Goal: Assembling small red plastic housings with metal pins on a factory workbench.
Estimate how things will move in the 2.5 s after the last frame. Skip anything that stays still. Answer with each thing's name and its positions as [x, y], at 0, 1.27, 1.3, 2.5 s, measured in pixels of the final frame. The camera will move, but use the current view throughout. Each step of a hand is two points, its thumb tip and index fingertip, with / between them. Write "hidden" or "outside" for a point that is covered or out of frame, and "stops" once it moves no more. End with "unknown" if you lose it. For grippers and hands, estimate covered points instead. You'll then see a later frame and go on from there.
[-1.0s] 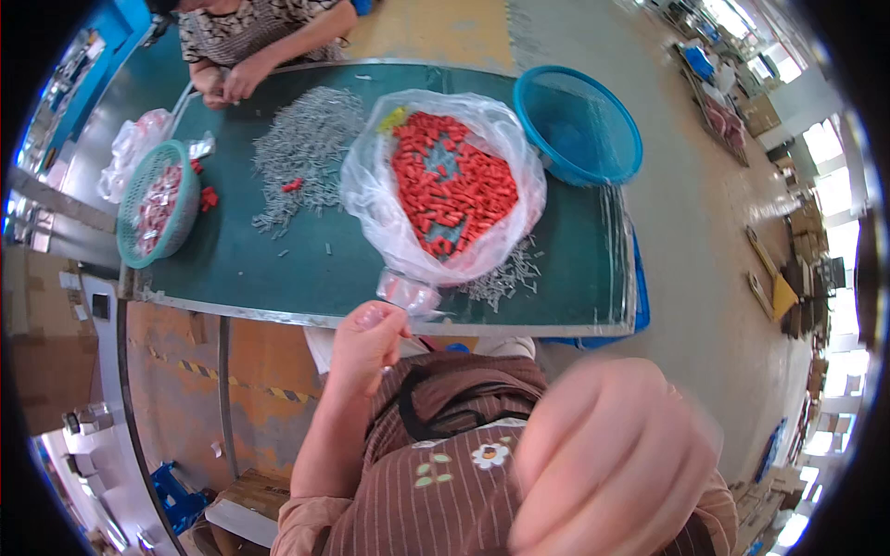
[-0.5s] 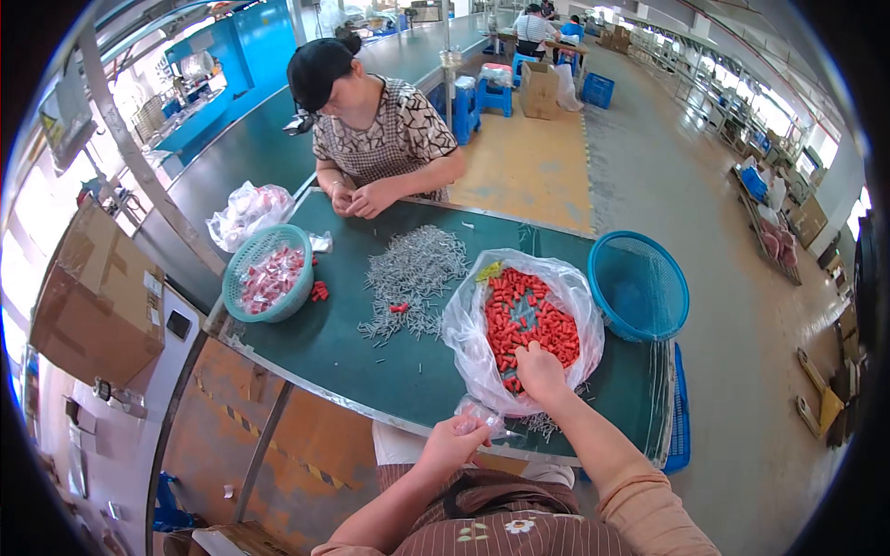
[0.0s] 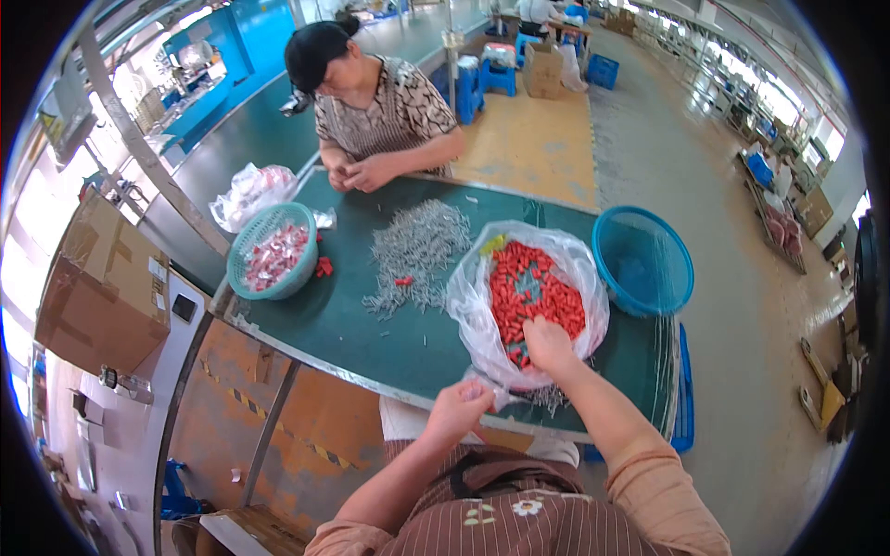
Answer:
small clear plastic bag: [485, 391] [484, 388] [484, 388] [505, 384]
left hand: [495, 392]/[492, 400] [487, 391]/[483, 393] [488, 391]/[484, 394] [519, 389]/[511, 389]
right hand: [533, 337]/[533, 332] [532, 347]/[529, 339] [529, 351]/[526, 340] [535, 395]/[527, 383]

